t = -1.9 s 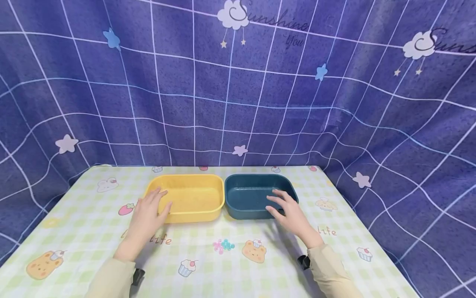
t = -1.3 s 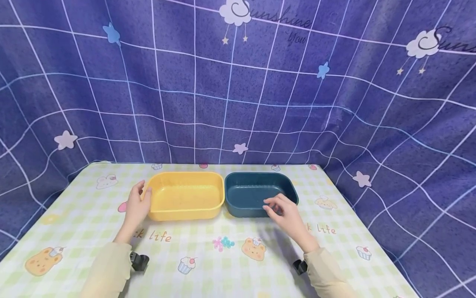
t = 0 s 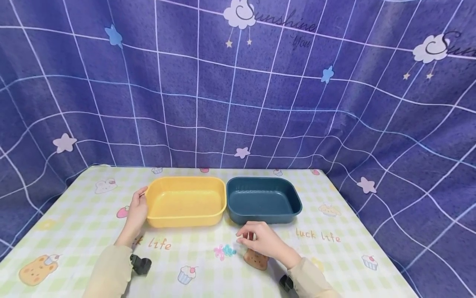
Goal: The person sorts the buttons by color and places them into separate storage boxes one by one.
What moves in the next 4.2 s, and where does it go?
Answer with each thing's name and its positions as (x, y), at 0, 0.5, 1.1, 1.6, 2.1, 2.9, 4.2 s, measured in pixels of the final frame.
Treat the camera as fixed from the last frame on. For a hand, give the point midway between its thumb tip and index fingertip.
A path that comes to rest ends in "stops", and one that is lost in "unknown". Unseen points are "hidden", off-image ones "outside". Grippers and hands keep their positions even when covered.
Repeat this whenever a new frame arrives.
small teal button: (234, 252) (234, 252) (234, 252) (235, 252) (236, 251) (236, 249) (226, 225)
right hand: (232, 239) (232, 246) (231, 252) (231, 253) (232, 252) (232, 249) (223, 225)

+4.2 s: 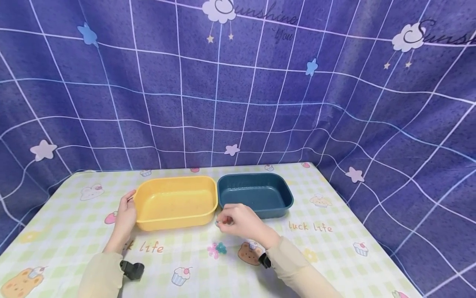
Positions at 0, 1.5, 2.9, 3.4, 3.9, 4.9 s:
small teal button: (216, 223) (184, 203) (182, 214) stops
right hand: (214, 224) (179, 201) (179, 200) (187, 203) (192, 207) (201, 218)

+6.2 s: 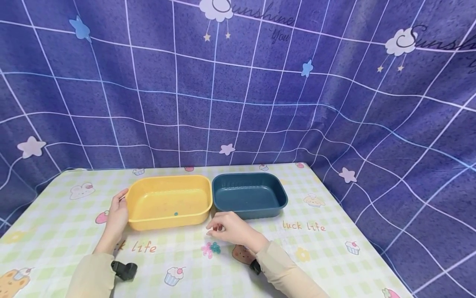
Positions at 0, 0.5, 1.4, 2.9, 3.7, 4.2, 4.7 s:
small teal button: hidden (215, 244) (215, 244) (214, 245) (214, 243) (211, 236) (207, 229)
right hand: (203, 232) (206, 235) (209, 242) (209, 243) (209, 241) (207, 235) (202, 229)

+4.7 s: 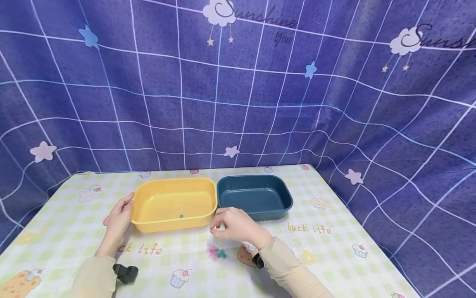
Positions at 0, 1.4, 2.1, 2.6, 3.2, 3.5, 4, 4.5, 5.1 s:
small teal button: (211, 231) (194, 207) (190, 204) (188, 203) (186, 204) (183, 204) stops
right hand: (207, 231) (190, 206) (185, 202) (183, 202) (182, 202) (179, 203) stops

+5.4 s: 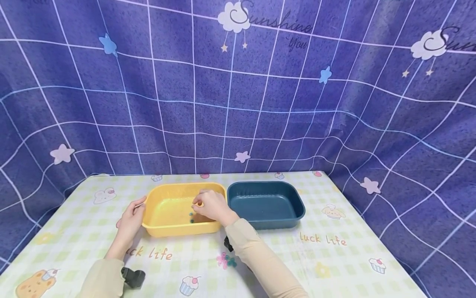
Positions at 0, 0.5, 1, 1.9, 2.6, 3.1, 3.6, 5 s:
right hand: (188, 206) (189, 206) (191, 207) (201, 218) (205, 227) (211, 233) (217, 239) (228, 260)

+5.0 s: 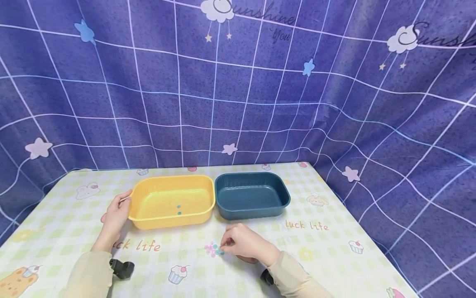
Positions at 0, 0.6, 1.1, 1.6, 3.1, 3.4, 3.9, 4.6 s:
small teal button: (222, 253) (222, 254) (221, 254) (222, 253) (209, 216) (205, 211) (201, 205) (194, 202)
right hand: (216, 249) (217, 253) (217, 253) (219, 251) (205, 217) (201, 212) (197, 206) (189, 201)

